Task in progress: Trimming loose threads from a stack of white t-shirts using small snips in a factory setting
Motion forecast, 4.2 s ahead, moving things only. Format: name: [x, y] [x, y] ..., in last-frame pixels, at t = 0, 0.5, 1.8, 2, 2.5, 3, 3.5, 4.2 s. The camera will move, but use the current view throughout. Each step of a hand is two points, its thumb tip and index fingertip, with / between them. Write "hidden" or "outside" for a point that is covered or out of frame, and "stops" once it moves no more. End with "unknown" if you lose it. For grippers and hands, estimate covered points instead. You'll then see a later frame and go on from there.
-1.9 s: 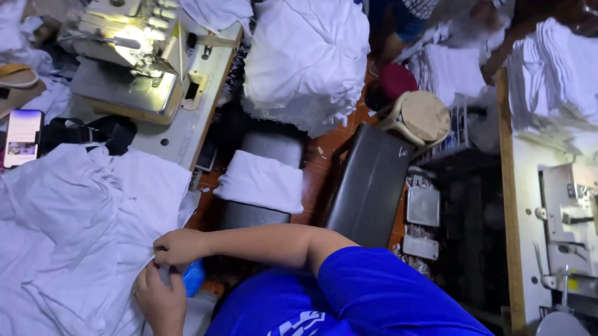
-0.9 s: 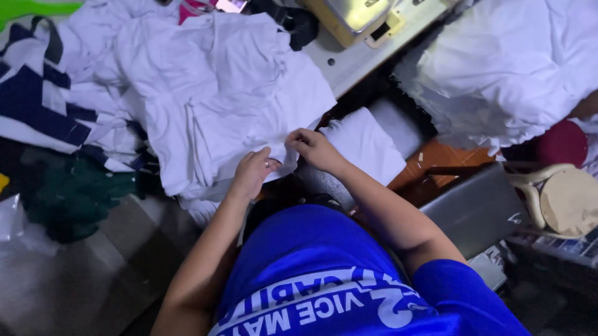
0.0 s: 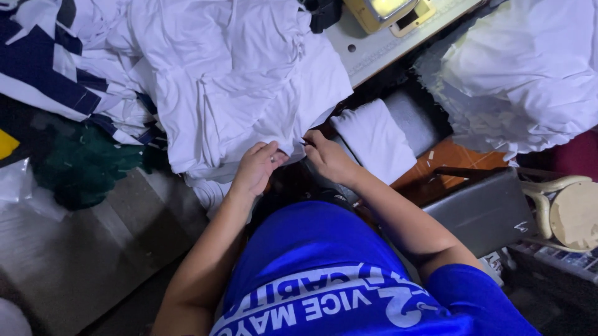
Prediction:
small black thread snips: [306, 142] [301, 141] hidden hidden [292, 130] [291, 134] [293, 137] [277, 142]
stack of white t-shirts: [243, 84] [244, 88] [231, 77] [232, 77] [234, 75] [244, 76] [233, 83] [235, 83]
left hand: [276, 141]/[271, 152] [193, 65]/[203, 68] [293, 149]/[282, 135] [286, 142]/[284, 144] [276, 130]/[271, 144] [274, 128]/[270, 143] [259, 133]/[257, 147] [270, 139]/[267, 144]
right hand: [304, 145]/[303, 137] [296, 147]/[298, 139] [276, 127]/[278, 131] [264, 125]/[268, 128] [291, 133]/[288, 123] [286, 143]/[286, 128] [292, 141]/[292, 129] [278, 148]/[282, 140]

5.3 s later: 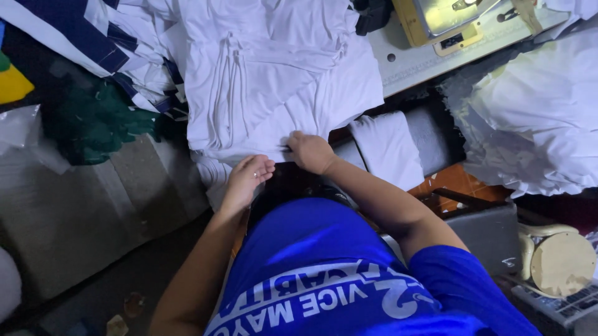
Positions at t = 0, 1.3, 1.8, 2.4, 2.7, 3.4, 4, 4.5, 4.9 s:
small black thread snips: [287, 148] [314, 142] [320, 148] [311, 148] [314, 150] [308, 148] stops
left hand: [260, 157]/[266, 158] [300, 140]/[297, 143] [300, 143]/[298, 145] [303, 145]/[301, 147] [305, 145]/[301, 150] [306, 147]/[302, 153] [298, 140]/[295, 150] stops
right hand: [291, 155]/[292, 146] [312, 148]/[316, 138] [316, 156]/[320, 145] [309, 153]/[313, 147] [312, 156]/[316, 149] [307, 154]/[311, 145] stops

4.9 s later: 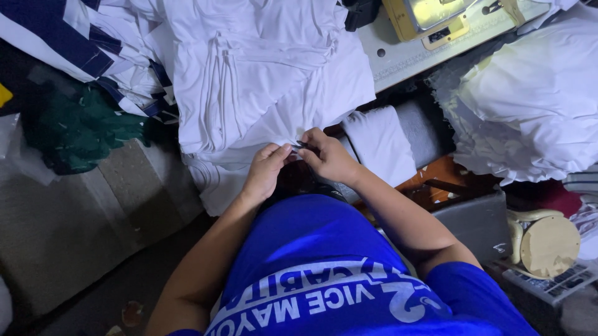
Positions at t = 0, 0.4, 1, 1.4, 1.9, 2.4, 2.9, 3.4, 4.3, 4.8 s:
small black thread snips: [299, 146] [304, 145] [298, 146] [297, 144] [317, 134] [308, 131] [349, 147] hidden hidden [298, 153]
stack of white t-shirts: [264, 71] [264, 72] [262, 73] [263, 72] [262, 58] [269, 69] [298, 78] [309, 79] [274, 85] [266, 83]
left hand: [295, 142]/[294, 152] [293, 138]/[291, 149] [291, 147]/[292, 154] [287, 148]/[289, 153] [292, 149]/[294, 155] [292, 138]/[288, 147] [290, 138]/[286, 149] [287, 134]/[295, 136] [287, 147]/[283, 155] [282, 147]/[277, 153]
right hand: [301, 150]/[305, 142] [305, 152]/[308, 145] [297, 152]/[300, 144] [297, 150]/[301, 142] [307, 149]/[311, 125] [302, 134]/[302, 131] [348, 156]/[346, 148] [332, 216]/[330, 208] [329, 177]/[331, 165] [298, 161]/[302, 152]

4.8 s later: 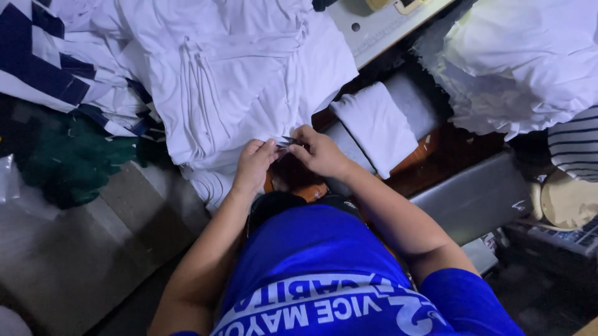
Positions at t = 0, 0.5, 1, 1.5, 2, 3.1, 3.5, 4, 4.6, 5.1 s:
small black thread snips: [291, 141] [285, 138] [288, 136] [282, 136] [285, 137] [277, 137] [280, 138] [301, 119] [285, 140] [281, 129]
stack of white t-shirts: [245, 77] [245, 74] [245, 72] [244, 72] [243, 72] [243, 71] [243, 73] [242, 72] [237, 66] [225, 70]
left hand: [274, 138]/[270, 145] [282, 136]/[281, 144] [280, 136]/[281, 143] [279, 139]/[282, 144] [274, 140]/[278, 142] [272, 143]/[277, 146] [273, 146]/[277, 149] [272, 139]/[274, 147] [187, 126]/[199, 129] [303, 149]/[301, 147]
right hand: [291, 148]/[294, 138] [284, 143]/[288, 133] [288, 140]/[290, 132] [282, 141]/[286, 132] [285, 143]/[290, 136] [277, 143]/[282, 135] [277, 144]/[282, 134] [296, 123]/[299, 118] [290, 147]/[289, 139] [271, 136]/[272, 134]

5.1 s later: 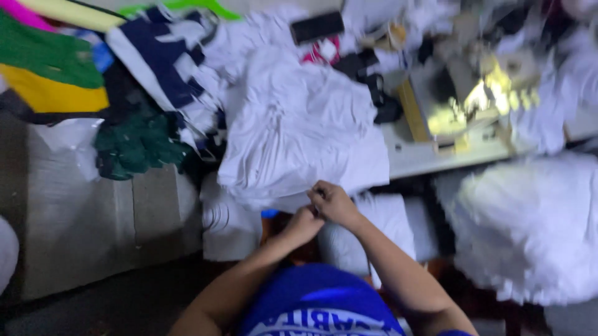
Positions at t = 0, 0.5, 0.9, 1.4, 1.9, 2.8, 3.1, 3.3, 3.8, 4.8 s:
small black thread snips: [320, 193] [324, 208] [331, 202] [335, 199] [345, 204] [341, 199] [336, 194] [335, 192] [330, 202] [332, 196]
stack of white t-shirts: [299, 135] [295, 140] [297, 137] [299, 138] [304, 140] [314, 143] [313, 137] stops
left hand: [326, 217]/[325, 216] [322, 203]/[320, 207] [307, 193]/[303, 199] [295, 167]/[291, 169] [300, 222]/[302, 229] [324, 199]/[323, 202] [322, 188]/[320, 198] [323, 193]/[320, 198] [325, 197]/[326, 199] [325, 196]/[326, 202]
right hand: [311, 195]/[311, 194] [315, 210]/[322, 206] [325, 202]/[321, 199] [326, 198]/[327, 198] [332, 203]/[335, 208] [332, 203]/[329, 204] [327, 196]/[324, 198] [327, 195]/[324, 194] [327, 204]/[327, 197] [331, 201]/[336, 195]

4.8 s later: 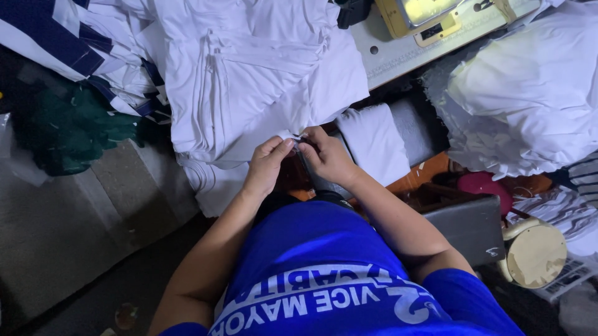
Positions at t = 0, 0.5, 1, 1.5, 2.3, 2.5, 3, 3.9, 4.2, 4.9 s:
small black thread snips: [300, 139] [333, 135] [324, 126] [323, 122] [308, 118] [304, 115] [313, 127] [299, 143] [315, 137] [321, 141]
left hand: [292, 140]/[296, 146] [201, 85]/[185, 77] [291, 156]/[297, 160] [282, 145]/[284, 155] [262, 128]/[263, 135] [269, 121]/[269, 129] [285, 138]/[286, 149] [292, 144]/[292, 153] [288, 143]/[290, 153] [288, 177]/[295, 179]
right hand: [300, 145]/[305, 135] [323, 133]/[328, 133] [309, 132]/[314, 127] [314, 133]/[312, 110] [300, 122]/[297, 119] [297, 118]/[294, 120] [301, 129]/[297, 123] [298, 149]/[302, 141] [303, 138]/[305, 138] [307, 149]/[309, 135]

